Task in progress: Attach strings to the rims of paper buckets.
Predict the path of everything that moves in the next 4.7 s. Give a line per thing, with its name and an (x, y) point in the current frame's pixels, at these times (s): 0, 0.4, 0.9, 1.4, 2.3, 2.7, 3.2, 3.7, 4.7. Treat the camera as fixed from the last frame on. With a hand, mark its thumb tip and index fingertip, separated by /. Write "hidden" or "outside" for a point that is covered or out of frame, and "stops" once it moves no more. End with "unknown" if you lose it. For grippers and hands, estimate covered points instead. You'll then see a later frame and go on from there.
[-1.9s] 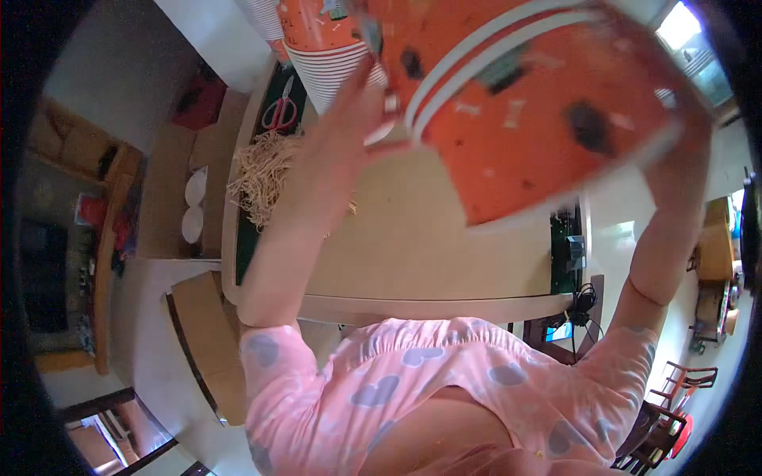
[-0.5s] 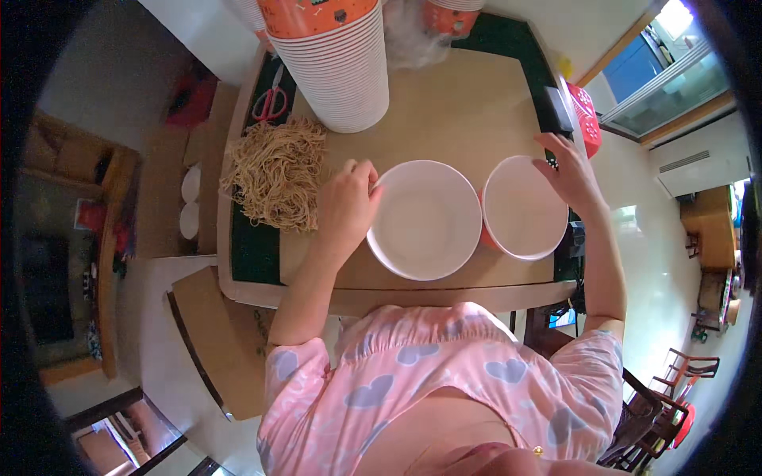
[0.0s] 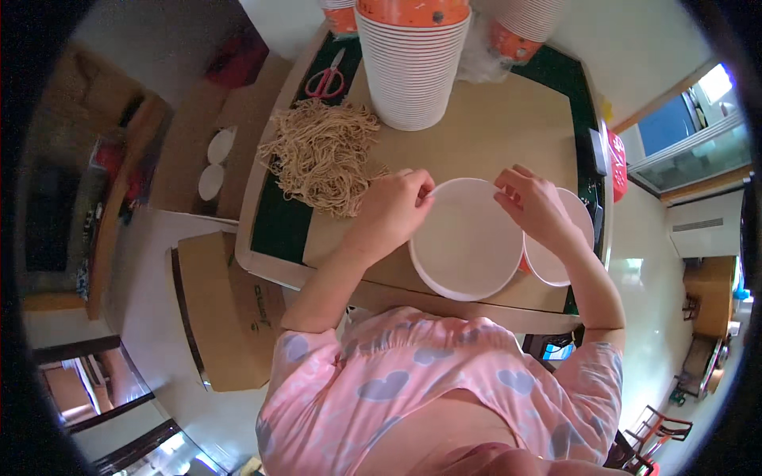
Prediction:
orange paper bucket: (466, 242) (401, 245) (443, 261) (441, 235) (441, 235) (441, 235) (423, 238) (408, 253) (411, 237)
orange paper bucket: (467, 237) (475, 242) (507, 129) (486, 150) stops
piece of tan string: hidden hidden hidden hidden (444, 271) (464, 286) (492, 277) (483, 258) (468, 261)
left hand: (431, 197)/(427, 189) (414, 179)/(412, 174) (424, 217)/(419, 205) (349, 148)/(341, 150) (425, 288)/(427, 279) (448, 288)/(449, 279) (402, 301)/(413, 293) (419, 330)/(430, 298) (462, 255)/(453, 268)
right hand: (499, 196)/(500, 185) (530, 200)/(527, 185) (555, 125)/(556, 118) (547, 144)/(546, 132) (446, 307)/(448, 268) (477, 297)/(478, 287) (507, 275)/(510, 272) (491, 259)/(495, 262) (470, 266)/(473, 260)

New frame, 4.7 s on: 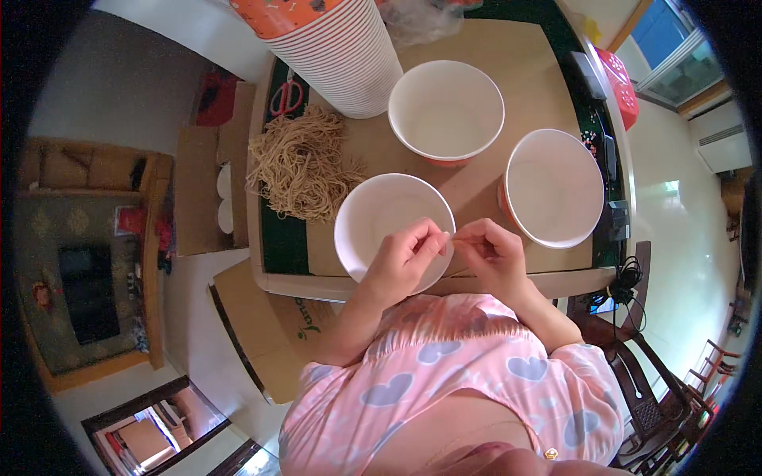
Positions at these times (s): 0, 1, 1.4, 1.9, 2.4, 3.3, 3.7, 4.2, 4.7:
orange paper bucket: (391, 228) (393, 227) (369, 226) (372, 225) (383, 226) (392, 222) stops
piece of tan string: (452, 240) (460, 243) (437, 229) (431, 225) (443, 240) (423, 229) (436, 235) stops
left hand: (443, 237)/(439, 251) (446, 254)/(439, 239) (411, 271)/(412, 229) (413, 272)/(416, 226) (430, 239)/(429, 234) (424, 227)/(420, 229) (426, 233)/(427, 220) (432, 239)/(427, 233) (427, 240)/(423, 229)
right hand: (457, 246)/(459, 238) (463, 242)/(464, 238) (443, 232)/(445, 227) (435, 235)/(438, 228) (446, 242)/(447, 230) (430, 243)/(434, 227) (440, 228)/(444, 219) (441, 233)/(440, 223) (444, 241)/(444, 232)

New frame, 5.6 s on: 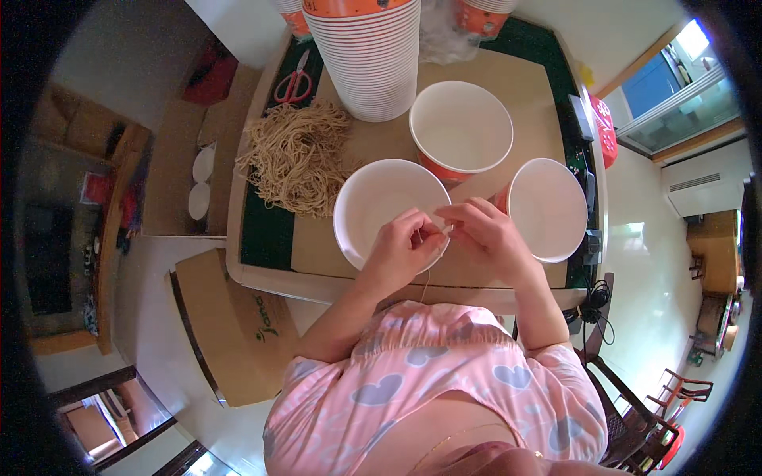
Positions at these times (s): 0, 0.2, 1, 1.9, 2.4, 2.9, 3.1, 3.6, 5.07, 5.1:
orange paper bucket: (391, 214) (392, 212) (382, 211) (393, 237) stops
piece of tan string: (438, 245) (441, 239) (424, 244) (435, 250) (439, 248) (438, 246) (435, 242) (431, 245) (419, 243) (419, 243)
left hand: (444, 236)/(432, 236) (445, 237)/(433, 237) (404, 260)/(407, 255) (425, 255)/(427, 247) (422, 255)/(428, 249) (430, 244)/(431, 253) (426, 240)/(432, 248) (425, 247)/(427, 244) (408, 245)/(406, 238) (407, 245)/(406, 238)
right hand: (459, 234)/(450, 217) (458, 232)/(457, 224) (434, 228)/(437, 224) (444, 238)/(444, 233) (448, 239)/(450, 234) (444, 249)/(449, 243) (442, 252)/(443, 240) (438, 249)/(442, 239) (429, 251)/(431, 238) (428, 249)/(430, 237)

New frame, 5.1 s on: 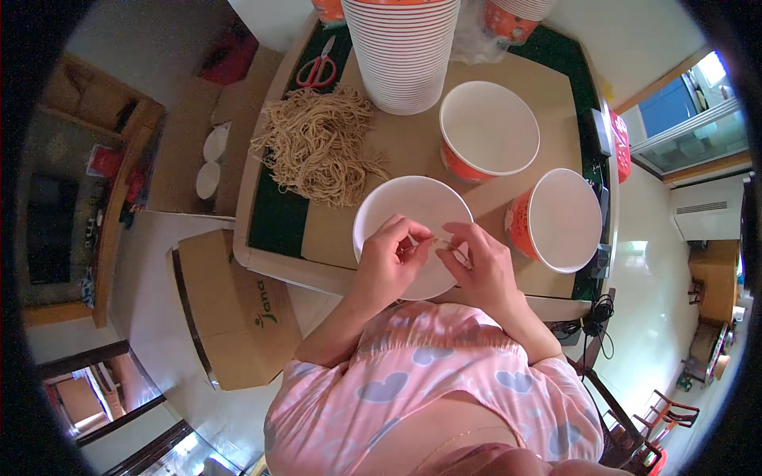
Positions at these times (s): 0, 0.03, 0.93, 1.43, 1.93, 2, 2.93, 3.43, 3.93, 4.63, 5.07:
orange paper bucket: (413, 232) (412, 232) (412, 230) (416, 230) (418, 231) (419, 230) (417, 230) (418, 232) (420, 228) (430, 264) (437, 228)
piece of tan string: (438, 242) (439, 242) (432, 233) (426, 230) (431, 229) (432, 230) (454, 229) (471, 242) (477, 237) (392, 155) (385, 191)
left hand: (426, 242)/(425, 236) (426, 243)/(426, 235) (423, 240)/(421, 232) (415, 232)/(414, 227) (422, 232)/(420, 224) (422, 232)/(420, 224) (445, 229)/(441, 225) (461, 241)/(454, 247) (475, 233)/(473, 233) (320, 141)/(343, 147) (353, 202)/(372, 205)
right hand: (447, 250)/(450, 237) (447, 249)/(450, 237) (444, 239)/(446, 226) (436, 241)/(439, 231) (436, 239)/(437, 232) (436, 239)/(438, 232) (455, 238)/(456, 229) (474, 256)/(478, 246) (472, 251)/(476, 242) (467, 218)/(465, 208) (420, 240)/(417, 215)

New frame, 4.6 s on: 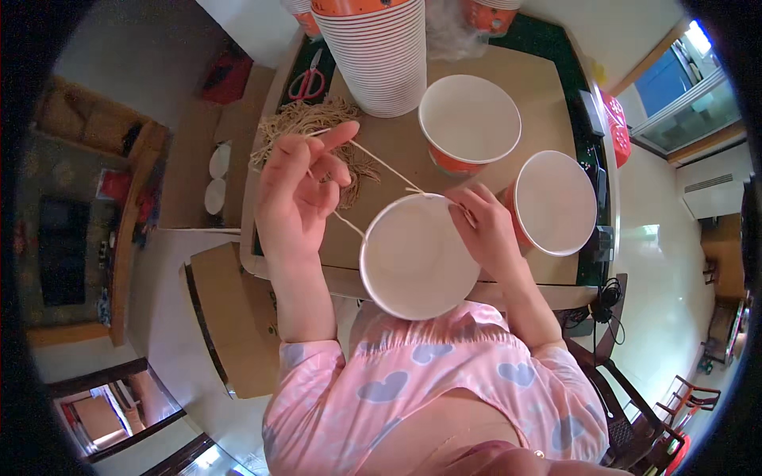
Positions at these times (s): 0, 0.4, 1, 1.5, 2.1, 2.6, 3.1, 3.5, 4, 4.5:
orange paper bucket: (420, 255) (421, 219) (423, 218) (422, 208) (407, 196) (413, 187) (417, 191) stops
piece of tan string: (363, 151) (364, 186) (389, 265) (443, 286) (426, 240) (433, 227) (436, 231) (439, 231) (440, 233) (430, 235)
left hand: (298, 144)/(318, 148) (336, 198)/(353, 200) (378, 282)/(383, 283) (432, 275)/(444, 261) (438, 241)/(436, 227) (446, 232)/(445, 215) (447, 237)/(446, 217) (448, 239)/(447, 219) (448, 241)/(446, 220) (450, 245)/(451, 219)
right hand: (455, 209)/(452, 199) (406, 231)/(401, 207) (496, 271)/(488, 256) (476, 315)/(473, 299) (456, 227)/(455, 221) (459, 229)/(462, 221) (458, 242)/(464, 236) (461, 241)/(468, 235) (459, 241)/(465, 234) (457, 245)/(462, 239)

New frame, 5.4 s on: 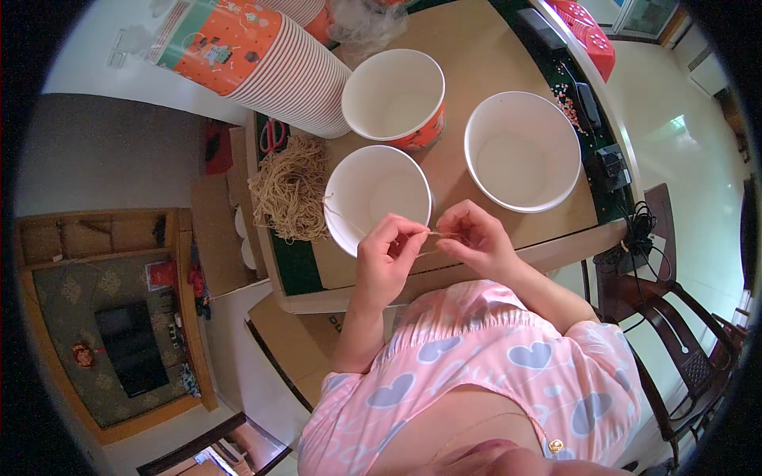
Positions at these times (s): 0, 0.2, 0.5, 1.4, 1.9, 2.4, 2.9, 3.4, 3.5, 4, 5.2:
piece of tan string: (429, 234) (429, 231) (428, 234) (428, 247) (427, 245) (423, 250) (423, 247) (420, 249) (420, 249) (416, 243) (429, 220)
left hand: (423, 237)/(424, 228) (423, 234)/(422, 226) (421, 233)/(420, 226) (415, 223)/(417, 212) (417, 224)/(418, 210) (416, 222)/(417, 212) (412, 222)/(414, 211) (411, 225)/(413, 212) (411, 225)/(414, 213) (407, 218)/(405, 214) (431, 247)/(417, 229)
right hand: (441, 241)/(444, 227) (443, 234)/(446, 231) (443, 238)/(443, 232) (443, 221)/(446, 221) (438, 225)/(442, 226) (433, 225)/(437, 225) (435, 227)/(436, 229) (431, 228)/(432, 231) (429, 227)/(431, 231) (439, 233)/(438, 222) (437, 223)/(438, 217)

